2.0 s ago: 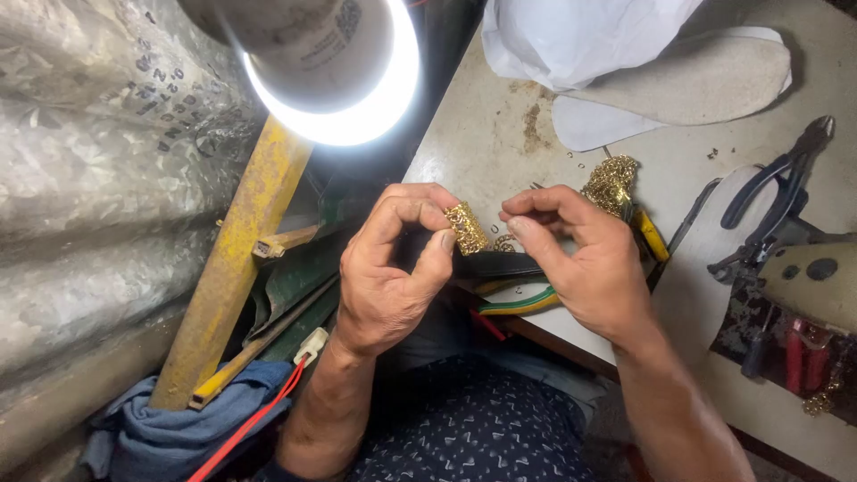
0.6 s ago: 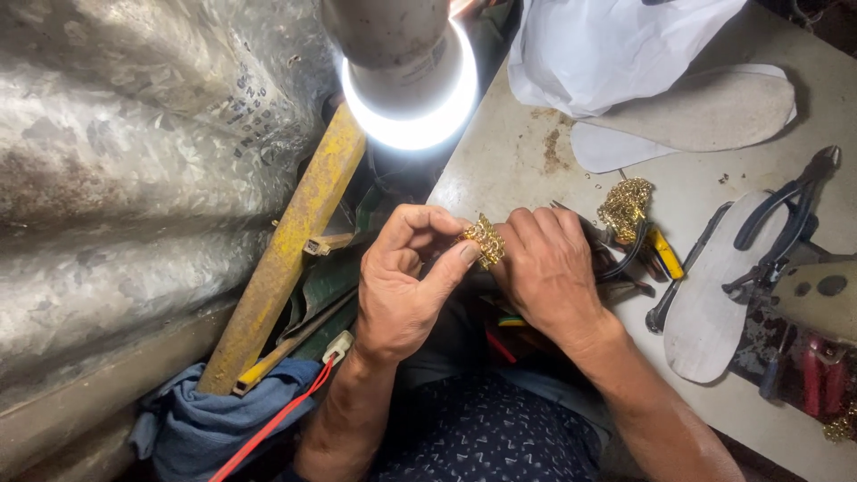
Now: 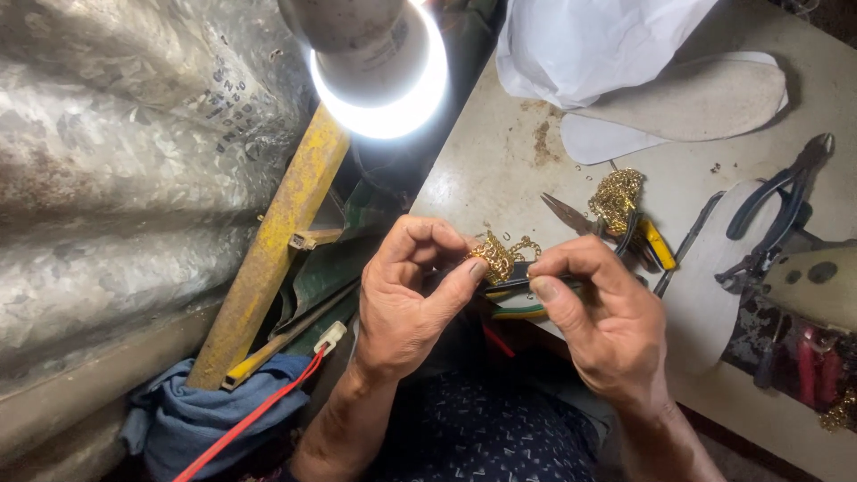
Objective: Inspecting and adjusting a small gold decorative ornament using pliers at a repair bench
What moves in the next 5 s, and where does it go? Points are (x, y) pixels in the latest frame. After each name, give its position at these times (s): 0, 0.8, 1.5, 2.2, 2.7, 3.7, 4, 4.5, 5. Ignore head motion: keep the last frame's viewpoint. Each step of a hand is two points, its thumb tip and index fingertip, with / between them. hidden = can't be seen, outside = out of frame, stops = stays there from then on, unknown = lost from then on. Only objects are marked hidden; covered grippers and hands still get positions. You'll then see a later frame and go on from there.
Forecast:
small gold ornament with chain links: (493, 258) (509, 280) (507, 273) (520, 283) (521, 283) (527, 296) (528, 304) (525, 296) (520, 260)
left hand: (483, 266)/(459, 249) (501, 275)/(479, 257) (504, 280)/(483, 256) (519, 286)/(492, 262) (519, 287)/(495, 263) (524, 296)/(503, 273) (520, 302)/(501, 277) (518, 292)/(495, 271) (510, 255)/(480, 231)
right hand: (541, 281)/(535, 275) (527, 283)/(525, 277) (524, 287)/(521, 281) (542, 287)/(540, 280) (545, 287)/(546, 280) (547, 294)/(548, 287) (552, 289)/(551, 286) (559, 290)/(548, 268) (542, 253)/(545, 234)

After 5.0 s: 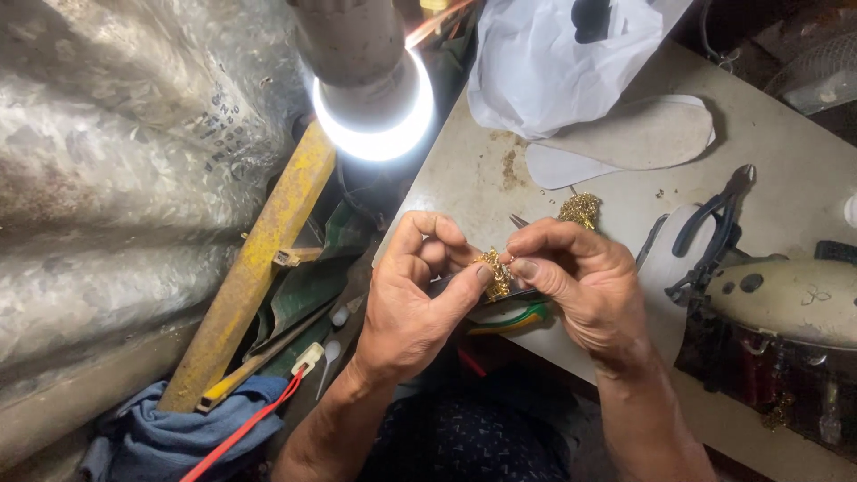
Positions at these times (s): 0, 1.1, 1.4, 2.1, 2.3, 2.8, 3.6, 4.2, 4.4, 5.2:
small gold ornament with chain links: (495, 273) (496, 256) (496, 260) (499, 262) (499, 260) (496, 256) (496, 271) (494, 269) (489, 265) (498, 263)
left hand: (486, 268)/(459, 247) (492, 252)/(462, 229) (495, 259)/(467, 235) (497, 260)/(473, 238) (496, 262)/(473, 238) (501, 263)/(472, 242) (491, 276)/(455, 251) (488, 275)/(452, 253) (489, 273)/(451, 252) (494, 281)/(469, 264)
right hand: (514, 267)/(517, 250) (518, 257)/(517, 244) (515, 260)/(512, 247) (518, 268)/(508, 251) (516, 269)/(507, 255) (504, 281)/(497, 270) (512, 278)/(534, 227) (507, 276)/(535, 239) (504, 277)/(507, 257) (511, 279)/(516, 278)

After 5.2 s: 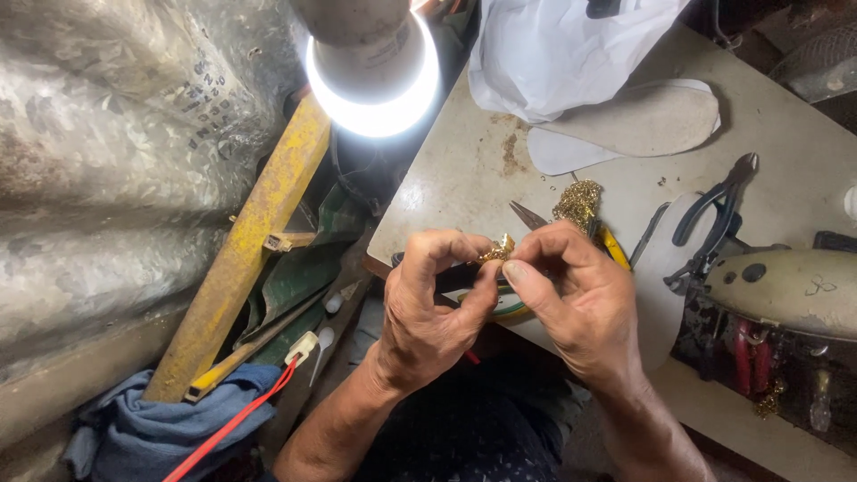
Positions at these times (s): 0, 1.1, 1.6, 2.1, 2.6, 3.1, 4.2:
small gold ornament with chain links: (499, 250) (504, 261) (498, 262) (489, 271) (485, 264) (471, 268) (454, 281)
left hand: (495, 270)/(470, 251) (489, 275)/(484, 255) (484, 279)/(471, 235) (467, 273)/(482, 266) (484, 279)/(476, 280) (452, 271)/(449, 266) (453, 285)/(418, 266)
right hand: (512, 267)/(518, 267) (515, 274)/(523, 272) (505, 277)/(506, 268) (506, 277)/(503, 271) (494, 279)/(480, 259) (489, 274)/(472, 239) (477, 284)/(473, 258)

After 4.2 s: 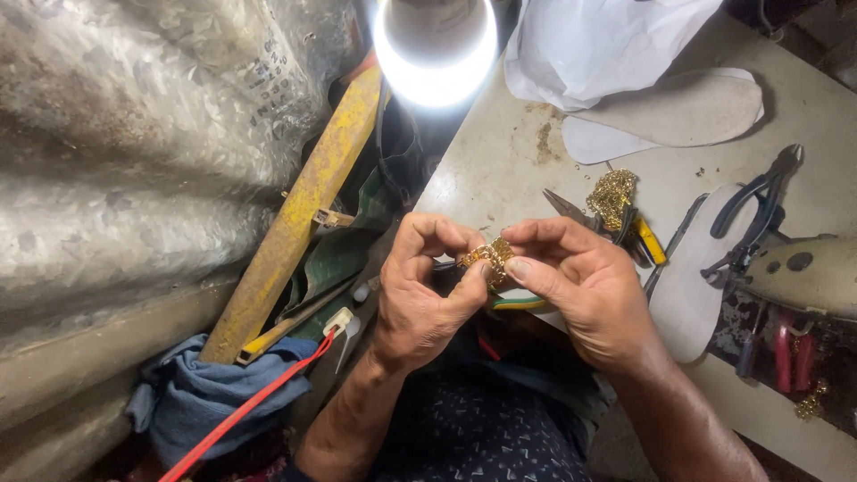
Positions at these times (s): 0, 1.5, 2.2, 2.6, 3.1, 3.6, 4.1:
small gold ornament with chain links: (490, 261) (491, 271) (491, 277) (498, 278) (512, 286) (510, 279) (502, 289)
left hand: (490, 264)/(457, 244) (490, 276)/(477, 254) (486, 278)/(472, 255) (496, 284)/(485, 255) (488, 289)/(499, 279) (510, 295)/(501, 283) (493, 300)/(490, 288)
right hand: (513, 265)/(509, 241) (512, 280)/(504, 261) (510, 282)/(504, 263) (514, 279)/(512, 265) (525, 284)/(520, 269) (523, 290)/(522, 270) (515, 295)/(516, 273)

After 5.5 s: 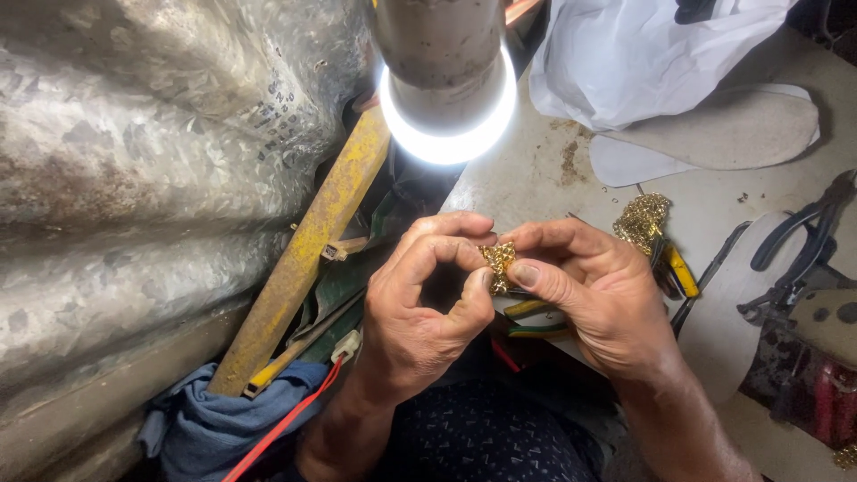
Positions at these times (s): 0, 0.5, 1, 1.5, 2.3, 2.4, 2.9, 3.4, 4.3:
small gold ornament with chain links: (498, 264) (495, 267) (501, 278) (503, 278) (514, 287) (517, 286) (510, 287) (512, 284) (522, 280)
left hand: (484, 265)/(483, 273) (479, 274)/(477, 273) (487, 281)/(488, 282) (489, 278)/(489, 278) (491, 288)/(494, 280) (496, 289)/(495, 283) (495, 288)/(495, 282) (506, 283)/(498, 280) (507, 284)/(513, 270)
right hand: (516, 272)/(517, 245) (513, 277)/(512, 254) (519, 293)/(510, 270) (516, 290)/(510, 266) (538, 284)/(532, 266) (541, 283)/(535, 263) (528, 294)/(518, 272) (529, 296)/(520, 270) (534, 287)/(536, 262)

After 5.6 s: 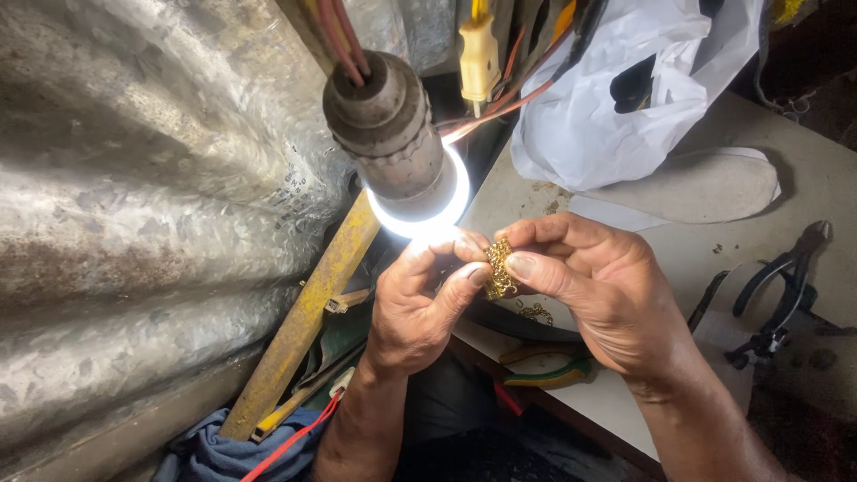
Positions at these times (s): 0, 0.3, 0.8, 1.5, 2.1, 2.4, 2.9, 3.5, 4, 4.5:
left hand: (479, 272)/(476, 258) (481, 270)/(476, 242) (480, 263)/(456, 221) (483, 263)/(442, 202) (485, 273)/(474, 235) (487, 277)/(482, 257) (481, 275)/(474, 244) (486, 283)/(485, 255) (493, 286)/(494, 255) (498, 289)/(496, 254)
right hand: (516, 264)/(508, 244) (512, 263)/(506, 243) (511, 258)/(505, 236) (515, 255)/(509, 247) (510, 272)/(507, 261) (506, 279)/(504, 274) (504, 266)/(504, 263) (507, 285)/(511, 277) (512, 288)/(516, 282) (514, 291)/(518, 283)

